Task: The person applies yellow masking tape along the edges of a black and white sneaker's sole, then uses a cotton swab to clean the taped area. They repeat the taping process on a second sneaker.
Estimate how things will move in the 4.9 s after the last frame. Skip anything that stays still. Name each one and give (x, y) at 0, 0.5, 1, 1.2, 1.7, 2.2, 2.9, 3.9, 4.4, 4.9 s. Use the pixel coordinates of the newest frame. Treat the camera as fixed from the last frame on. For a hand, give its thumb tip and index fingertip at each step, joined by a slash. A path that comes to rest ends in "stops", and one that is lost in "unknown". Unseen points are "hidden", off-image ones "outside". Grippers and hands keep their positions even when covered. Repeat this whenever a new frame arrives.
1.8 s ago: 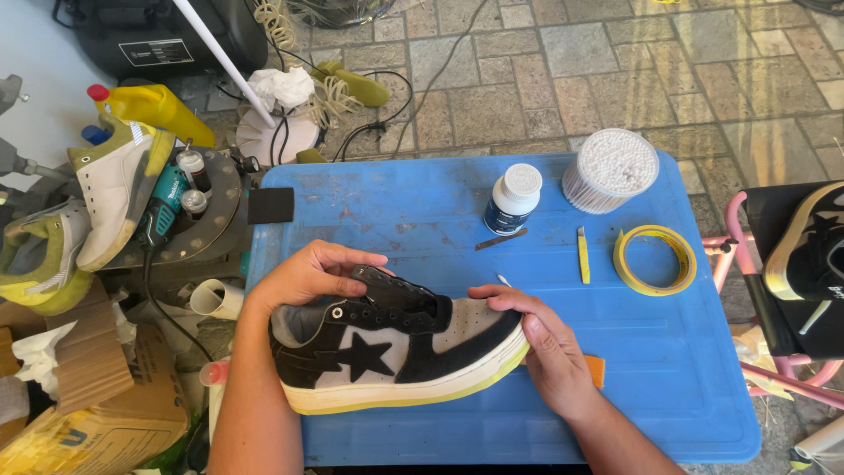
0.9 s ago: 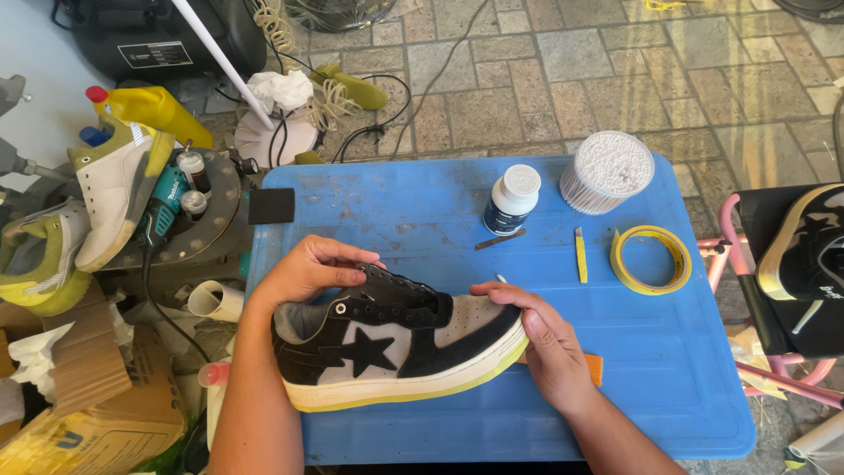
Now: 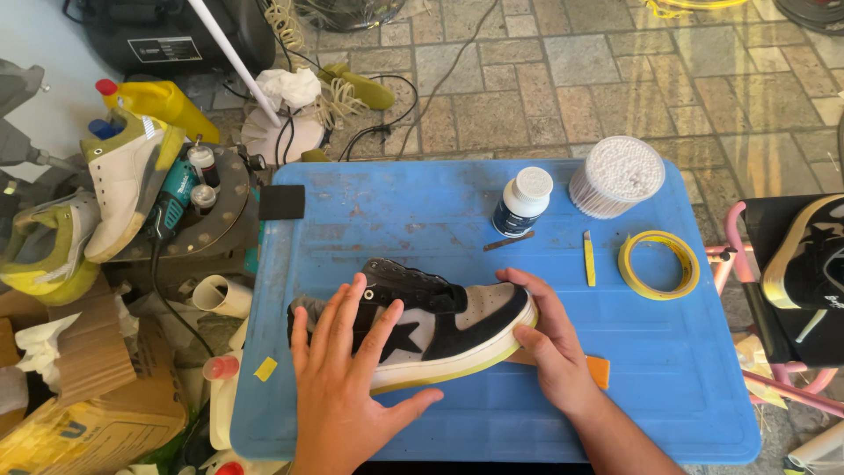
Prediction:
black and white star sneaker with yellow-taped sole: (411, 335) (412, 326) (393, 323) (394, 331) (405, 322) (397, 305) (412, 303) (403, 300) (407, 307) (378, 283)
left hand: (441, 389)/(398, 300) (426, 380)/(354, 281) (391, 373)/(322, 320) (369, 380)/(369, 390) (370, 349)/(356, 333) (413, 318)/(389, 289) (433, 334)/(399, 295) (408, 315)/(383, 292) (410, 315)/(385, 284) (359, 295)/(375, 246)
right hand: (520, 332)/(508, 276) (508, 336)/(510, 283) (517, 348)/(529, 264) (579, 314)/(511, 266) (520, 356)/(486, 310) (492, 386)/(477, 314) (497, 333)/(487, 330) (502, 378)/(473, 317) (514, 347)/(479, 323) (499, 331)/(496, 276)

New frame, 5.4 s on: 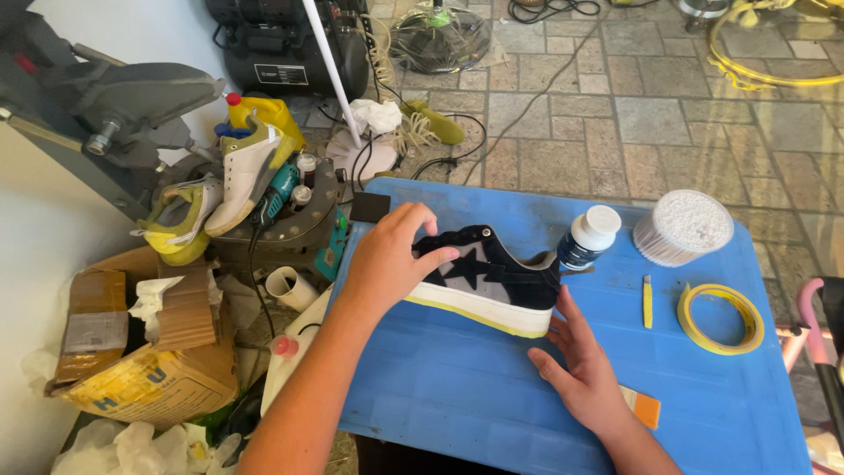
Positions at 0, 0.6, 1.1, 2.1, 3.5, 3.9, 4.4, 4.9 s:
black and white star sneaker with yellow-taped sole: (468, 277) (469, 276) (467, 271) (458, 281) (440, 288) (450, 289) (442, 215) (557, 323)
left hand: (449, 256)/(424, 238) (406, 287)/(412, 249) (432, 297)/(412, 239) (432, 296)/(416, 242) (379, 260)/(354, 239) (336, 230)/(355, 214) (355, 169)/(352, 162) (529, 218)/(513, 174)
right hand: (534, 357)/(565, 289) (531, 336)/(555, 276) (529, 333)/(555, 271) (523, 334)/(541, 275) (555, 326)/(554, 281) (532, 345)/(544, 281) (498, 256)/(523, 196) (681, 456)/(781, 402)

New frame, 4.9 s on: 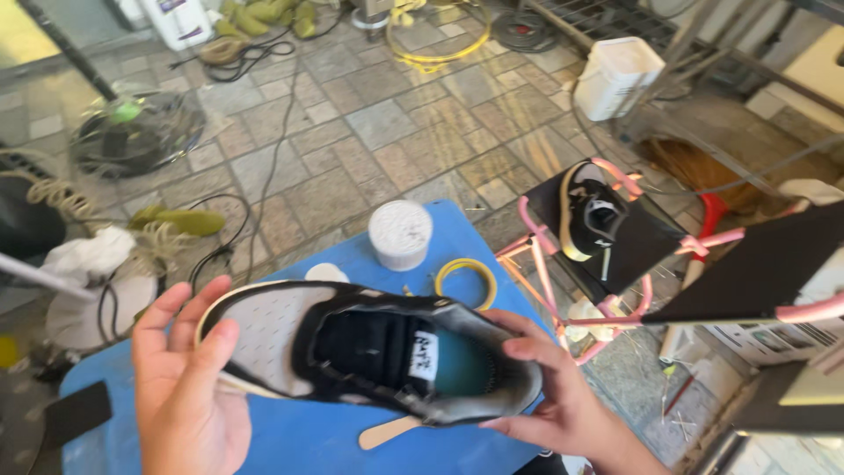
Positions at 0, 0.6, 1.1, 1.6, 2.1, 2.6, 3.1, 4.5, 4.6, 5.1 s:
black and white star sneaker with yellow-taped sole: (369, 352) (689, 187) (651, 209) (632, 236) stops
black and white star sneaker with cream sole: (589, 208) (589, 208) (589, 208) (593, 180) (623, 150) (397, 345) (304, 410) (313, 470) (313, 470) (324, 452)
wooden paintbrush with orange bristles: (393, 430) (393, 430) (393, 430) (393, 430) (393, 430) (393, 430) (431, 380) (455, 328) (455, 328) (432, 336)
left hand: (223, 328)/(182, 285) (446, 355)/(438, 297) unknown
right hand: (488, 427)/(509, 346) (656, 247)/(696, 249) (621, 236)/(654, 230) (576, 220)/(612, 199) (610, 211)/(637, 213) (479, 380)/(471, 337) (443, 391)/(424, 364) (401, 388)/(383, 349) (403, 389)/(386, 348) (450, 323)/(446, 308)

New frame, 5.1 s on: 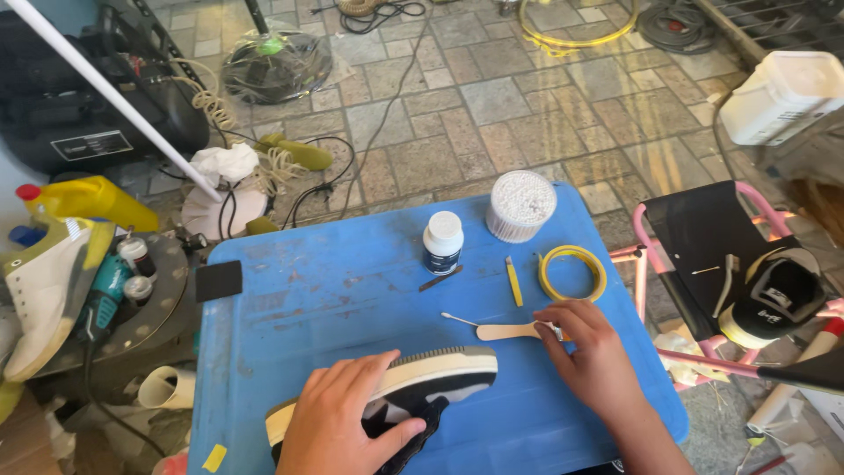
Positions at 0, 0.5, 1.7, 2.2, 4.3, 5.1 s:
black and white star sneaker with cream sole: (393, 401) (403, 405) (334, 393) (315, 351) stops
yellow masking tape roll: (571, 274) (562, 266) (504, 328) (466, 327) (466, 327) (478, 316)
wooden paintbrush with orange bristles: (530, 330) (567, 319) stops
yellow utility knife: (514, 282) (514, 282) (514, 282) (514, 282) (509, 319) (518, 343)
left hand: (419, 423)/(395, 346) (401, 387)/(391, 353) (370, 415)/(362, 321) (413, 365)/(388, 340) unknown
right hand: (537, 330)/(537, 314) (561, 294)/(566, 284) (529, 366)/(518, 349) (537, 306)/(525, 287) (503, 340)/(497, 324) (500, 356)/(503, 344)

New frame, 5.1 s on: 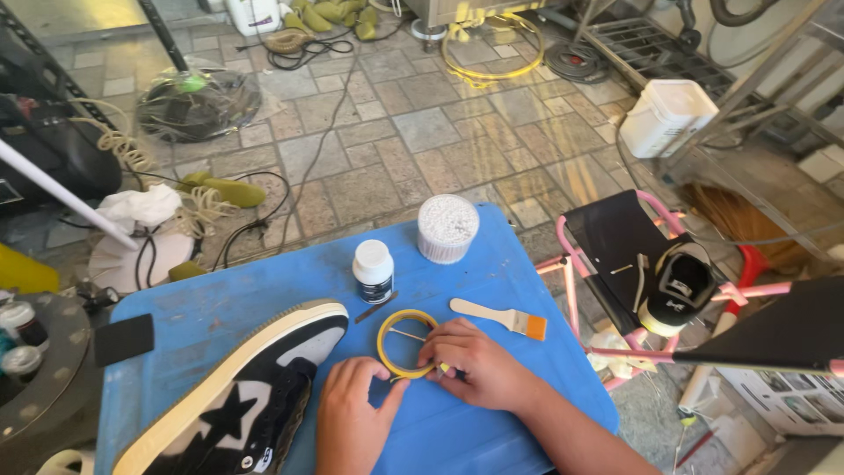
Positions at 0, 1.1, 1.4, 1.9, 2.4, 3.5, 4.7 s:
yellow utility knife: (444, 367) (442, 376) (437, 371) (438, 373) (440, 369) (417, 377) (417, 370)
left hand: (406, 384)/(383, 376) (404, 391)/(389, 389) (402, 392)/(386, 392) (408, 392)/(385, 388) (407, 387)/(393, 388) stops
right hand: (432, 381)/(433, 370) (429, 385)/(427, 371) (424, 384)/(432, 370) (427, 385)/(436, 369) (444, 366)/(438, 365) (429, 374)/(419, 368) (427, 369)/(421, 361)

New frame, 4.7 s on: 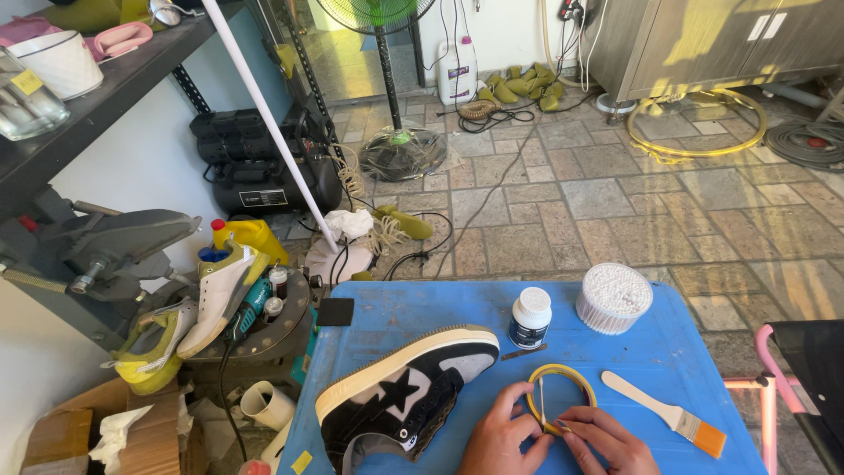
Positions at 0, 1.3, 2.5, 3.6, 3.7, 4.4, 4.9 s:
yellow utility knife: (564, 429) (585, 454) hidden hidden hidden hidden hidden
white cotton swab: (542, 400) (542, 400) (542, 400) (542, 400) (542, 400) (563, 407) (575, 415)
small scrap of yellow tape: hidden hidden hidden (540, 434) (521, 430) hidden hidden
left hand: (548, 444)/(536, 438) (552, 444)/(542, 439) (555, 447)/(551, 439) (540, 441)/(532, 437) (529, 437)/(519, 434) (538, 445)/(519, 405) (551, 454)/(550, 416)
right hand: (569, 436)/(563, 426) (568, 452)/(580, 448) (568, 456)/(581, 453) (575, 465)/(584, 457) (590, 472)/(601, 461) (584, 444)/(556, 420) (587, 435)/(575, 417)

